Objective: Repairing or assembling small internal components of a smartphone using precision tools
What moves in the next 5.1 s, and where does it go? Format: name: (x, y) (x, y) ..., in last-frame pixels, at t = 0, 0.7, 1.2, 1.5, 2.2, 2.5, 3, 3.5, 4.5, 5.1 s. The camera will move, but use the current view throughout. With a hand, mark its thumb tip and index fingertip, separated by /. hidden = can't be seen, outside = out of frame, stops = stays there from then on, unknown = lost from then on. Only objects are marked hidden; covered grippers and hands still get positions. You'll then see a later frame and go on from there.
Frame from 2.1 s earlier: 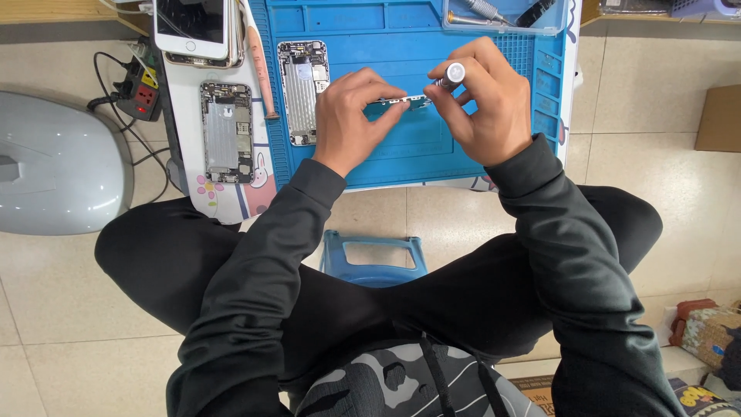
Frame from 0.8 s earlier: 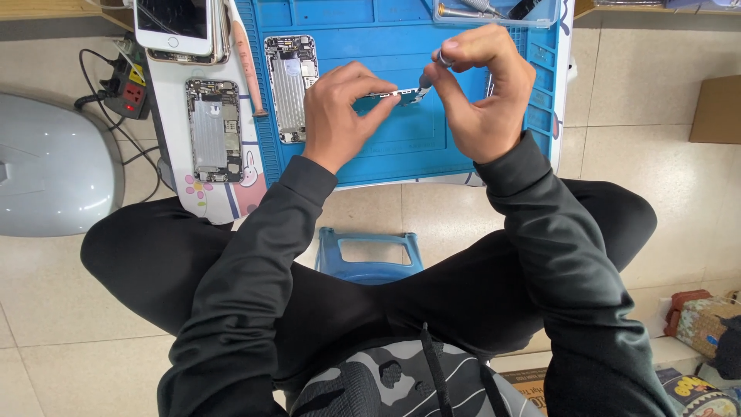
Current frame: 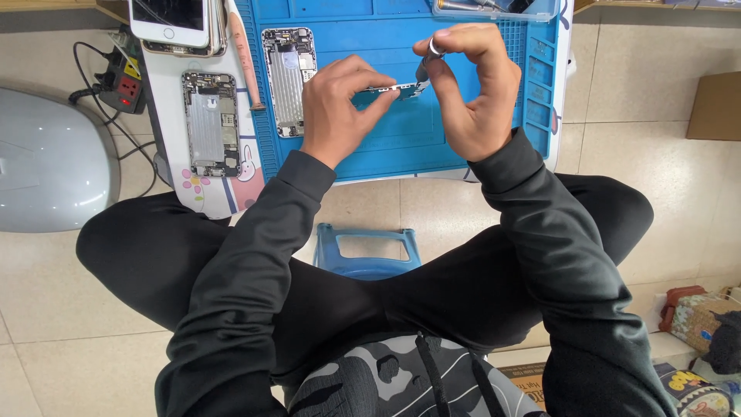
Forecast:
silver precision screwdriver: (427, 60) (433, 52) (433, 48) (422, 42) (430, 39) (483, 6) outside outside outside outside
curved metal tweezers: (485, 88) (485, 88) (485, 88) (485, 88) (485, 88) (485, 88) (485, 88) (485, 88) (498, 71) (451, 68)
right hand: (437, 55)/(439, 45) (422, 74)/(448, 22) (422, 69)/(462, 13) (409, 64)/(452, 5) (411, 62)/(465, 5) (464, 5)/outside outside outside (487, 70)/(476, 57) (437, 65)/(431, 74)

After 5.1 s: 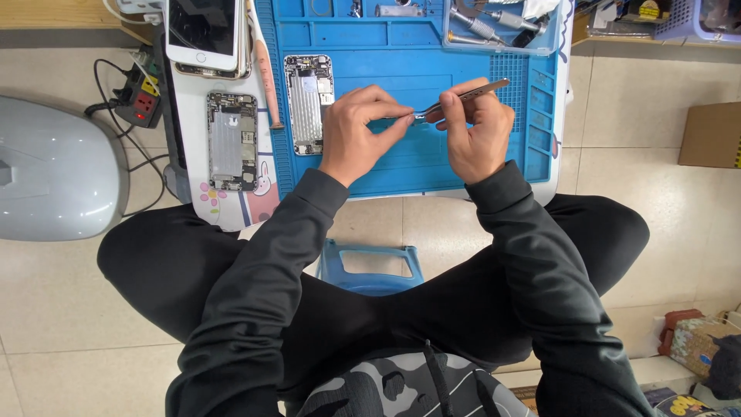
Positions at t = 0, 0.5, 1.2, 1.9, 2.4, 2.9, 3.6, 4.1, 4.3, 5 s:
curved metal tweezers: (463, 98) (460, 98) (618, 91) (617, 86) (458, 117) (469, 111) (492, 109) (469, 115) (463, 118) (461, 121)
left hand: (406, 112)/(411, 112) (410, 114)/(412, 113) (412, 112)/(411, 111) (415, 120)/(411, 110) (401, 117)/(411, 110) (406, 151)/(404, 94) (367, 148)/(360, 95) (370, 146)/(355, 109) stops
right hand: (449, 94)/(442, 102) (443, 94)/(438, 100) (609, 79)/(598, 85) (608, 75)/(593, 80) (443, 114)/(440, 114) (448, 106)/(453, 105) (499, 122)/(498, 102) (459, 112)/(462, 106) (455, 114)/(458, 110) (450, 118)/(451, 111)

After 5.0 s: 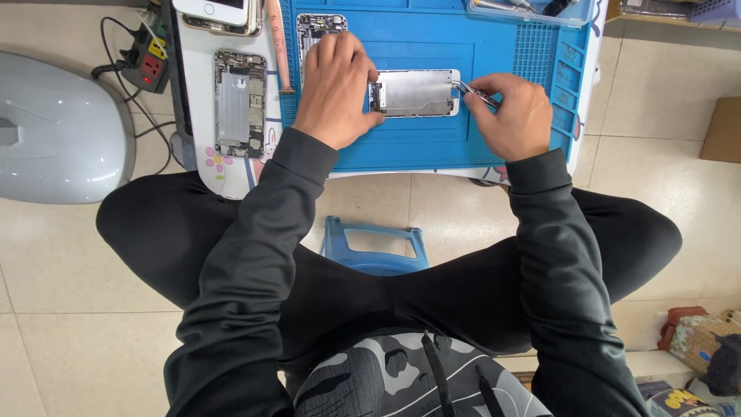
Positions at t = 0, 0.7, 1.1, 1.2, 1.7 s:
curved metal tweezers: (482, 96) (478, 92) (481, 87) (483, 83) (542, 56)
white phone display assembly: (415, 94) (414, 98) (415, 106) (416, 111) (414, 99)
metal display backplate: (416, 93) (420, 92) (421, 89) (424, 87) (411, 48)
left hand: (382, 116)/(368, 81) (385, 116)/(380, 69) (396, 107)/(388, 61) (398, 104)/(390, 62) (399, 66)/(367, 77)
right hand: (469, 93)/(471, 85) (472, 87)/(466, 88) (476, 82)/(471, 83) (484, 80)/(477, 81) (558, 46)/(539, 48)

